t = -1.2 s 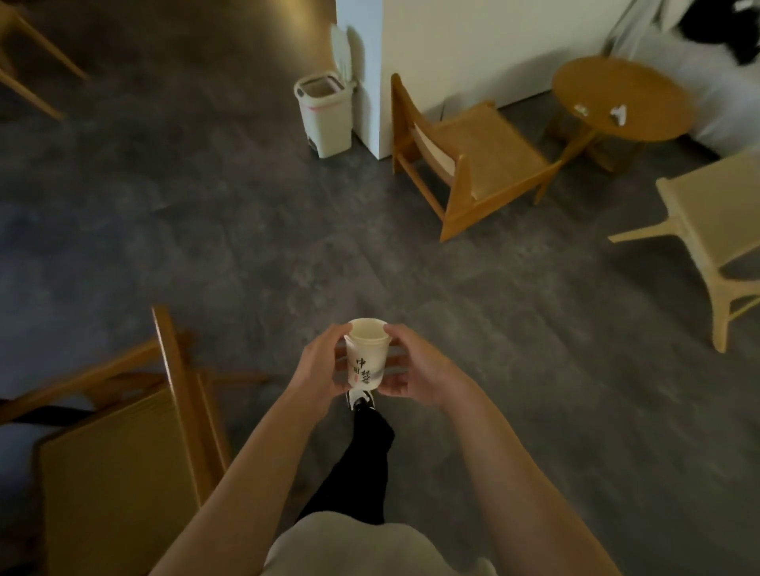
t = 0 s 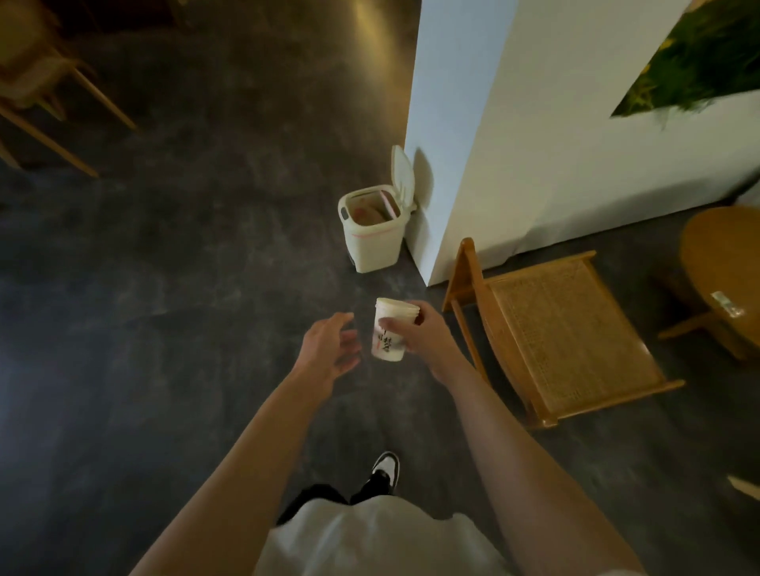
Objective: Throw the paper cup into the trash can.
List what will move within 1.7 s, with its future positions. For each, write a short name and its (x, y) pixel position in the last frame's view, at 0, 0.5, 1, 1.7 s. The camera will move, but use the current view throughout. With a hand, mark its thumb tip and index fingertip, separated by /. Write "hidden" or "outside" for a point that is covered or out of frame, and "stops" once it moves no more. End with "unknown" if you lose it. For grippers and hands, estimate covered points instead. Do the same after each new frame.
white paper cup with black lettering: (393, 329) (385, 219) (375, 175) (358, 193)
left hand: (350, 315)/(352, 322) (349, 225)/(352, 231) (345, 168)/(347, 174) (330, 184)/(333, 185)
right hand: (381, 322)/(398, 303) (374, 211)/(390, 205) (368, 167)/(380, 172) (359, 187)/(370, 189)

